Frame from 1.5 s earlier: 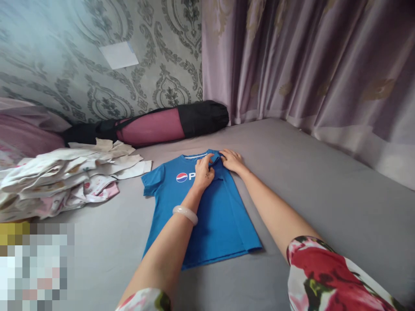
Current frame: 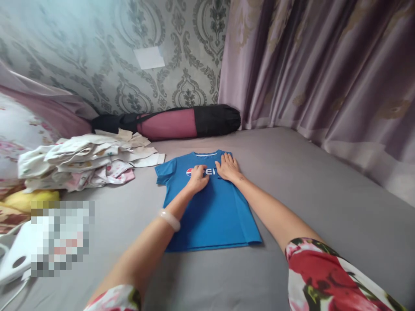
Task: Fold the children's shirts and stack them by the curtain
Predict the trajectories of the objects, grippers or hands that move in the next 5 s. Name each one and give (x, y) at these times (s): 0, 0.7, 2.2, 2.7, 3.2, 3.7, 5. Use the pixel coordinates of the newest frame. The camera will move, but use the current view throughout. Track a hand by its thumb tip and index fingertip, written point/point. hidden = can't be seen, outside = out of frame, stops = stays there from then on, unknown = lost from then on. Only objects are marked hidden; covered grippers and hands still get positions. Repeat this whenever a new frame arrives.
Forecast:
left hand: (207, 176)/(208, 169) (184, 215)/(182, 199) (173, 211)/(177, 203) (163, 204)/(166, 203) (156, 203)/(162, 207) (165, 210)/(162, 213) (164, 211)/(161, 225)
right hand: (217, 162)/(223, 155) (210, 160)/(218, 154) (185, 162)/(190, 155) (170, 163)/(168, 164) (161, 169)/(160, 167) (161, 164)/(157, 163) (161, 170)/(170, 162)

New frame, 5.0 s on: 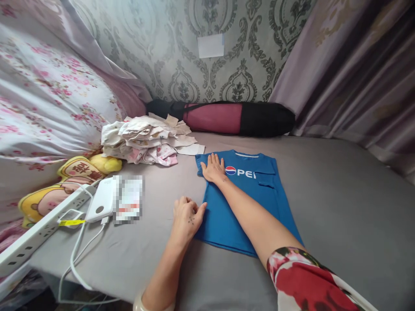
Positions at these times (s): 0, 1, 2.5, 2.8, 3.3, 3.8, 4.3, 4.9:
blue children's Pepsi T-shirt: (241, 200) (239, 200) (253, 203) (251, 202) (248, 203) (248, 205) (247, 203) (244, 205)
left hand: (204, 204)/(199, 215) (205, 210)/(201, 216) (227, 220)/(226, 210) (231, 232)/(227, 203) (235, 218)/(232, 196) (234, 222)/(235, 197) (221, 176)/(224, 177) (225, 162)/(228, 157)
right hand: (201, 163)/(209, 156) (203, 163)/(200, 162) (242, 164)/(240, 157) (215, 174)/(219, 165) (214, 163)/(219, 156) (213, 163)/(219, 155) (246, 155)/(241, 153) (245, 162)/(244, 160)

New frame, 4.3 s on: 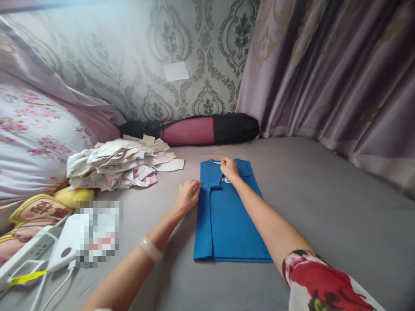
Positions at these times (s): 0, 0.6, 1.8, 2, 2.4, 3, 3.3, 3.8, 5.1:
left hand: (200, 186)/(204, 186) (204, 171)/(207, 166) (204, 172)/(206, 165) (203, 172)/(205, 165) (206, 173)/(207, 167) (204, 173)/(206, 167) (203, 172)/(205, 166) (199, 170)/(203, 163) (207, 172)/(208, 167)
right hand: (222, 162)/(218, 161) (223, 169)/(222, 167) (217, 171)/(219, 160) (217, 171)/(218, 160) (217, 170)/(218, 160) (215, 176)/(206, 169) (215, 177)/(206, 178) (213, 171)/(206, 170) (227, 169)/(230, 162)

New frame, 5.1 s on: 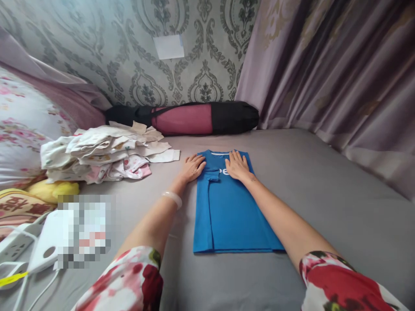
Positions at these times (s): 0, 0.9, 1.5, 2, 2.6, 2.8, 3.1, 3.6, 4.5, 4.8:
blue children's Pepsi T-shirt: (230, 200) (230, 198) (230, 198) (231, 199) (234, 203) (234, 201) (235, 200) (234, 199) (232, 191) (231, 190)
left hand: (205, 163)/(206, 158) (218, 180)/(215, 170) (217, 191)/(210, 176) (221, 215)/(212, 195) (217, 256)/(211, 228) (215, 255)/(213, 234) (215, 254)/(215, 239) (203, 249)/(213, 242) (204, 219)/(202, 213) (205, 211)/(201, 209)
right hand: (226, 160)/(229, 153) (236, 177)/(237, 167) (243, 184)/(242, 172) (246, 206)/(246, 189) (272, 235)/(263, 224) (269, 246)/(261, 231) (271, 251)/(261, 232) (278, 250)/(263, 235) (274, 218)/(263, 212) (267, 210)/(261, 205)

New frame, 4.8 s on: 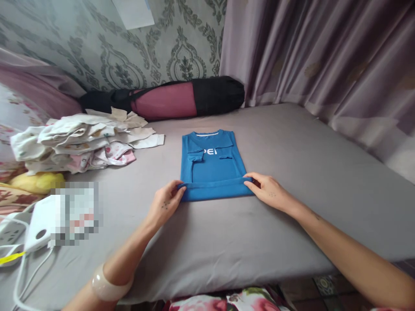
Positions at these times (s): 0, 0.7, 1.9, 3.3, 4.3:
left hand: (186, 188)/(185, 187) (183, 193)/(184, 181) (211, 182)/(207, 166) (202, 196)/(199, 181) (197, 192)/(197, 176)
right hand: (246, 182)/(242, 179) (246, 183)/(241, 175) (215, 181)/(210, 167) (226, 199)/(221, 182) (233, 189)/(230, 172)

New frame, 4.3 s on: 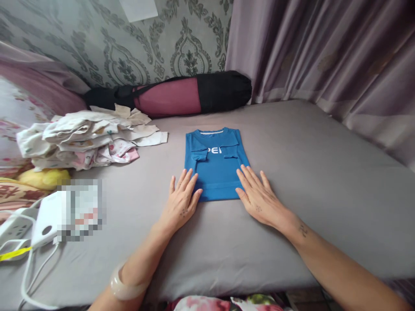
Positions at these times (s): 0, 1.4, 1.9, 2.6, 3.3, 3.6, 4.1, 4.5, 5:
blue children's Pepsi T-shirt: (217, 165) (217, 164) (217, 163) (218, 160) (220, 170) (218, 165) (217, 158) (217, 154) (216, 153)
left hand: (200, 193)/(200, 176) (204, 201)/(207, 196) (204, 192)/(207, 190) (186, 190)/(195, 181) (185, 199)/(192, 195) (189, 173)/(188, 173) (188, 150)/(189, 153) (188, 142)/(189, 144) (189, 140)/(190, 141)
right hand: (238, 191)/(235, 172) (233, 205)/(227, 187) (242, 194)/(232, 183) (260, 186)/(242, 177) (268, 197)/(252, 195) (253, 169)/(250, 172) (243, 148)/(242, 152) (240, 138)/(239, 141) (241, 136)/(241, 137)

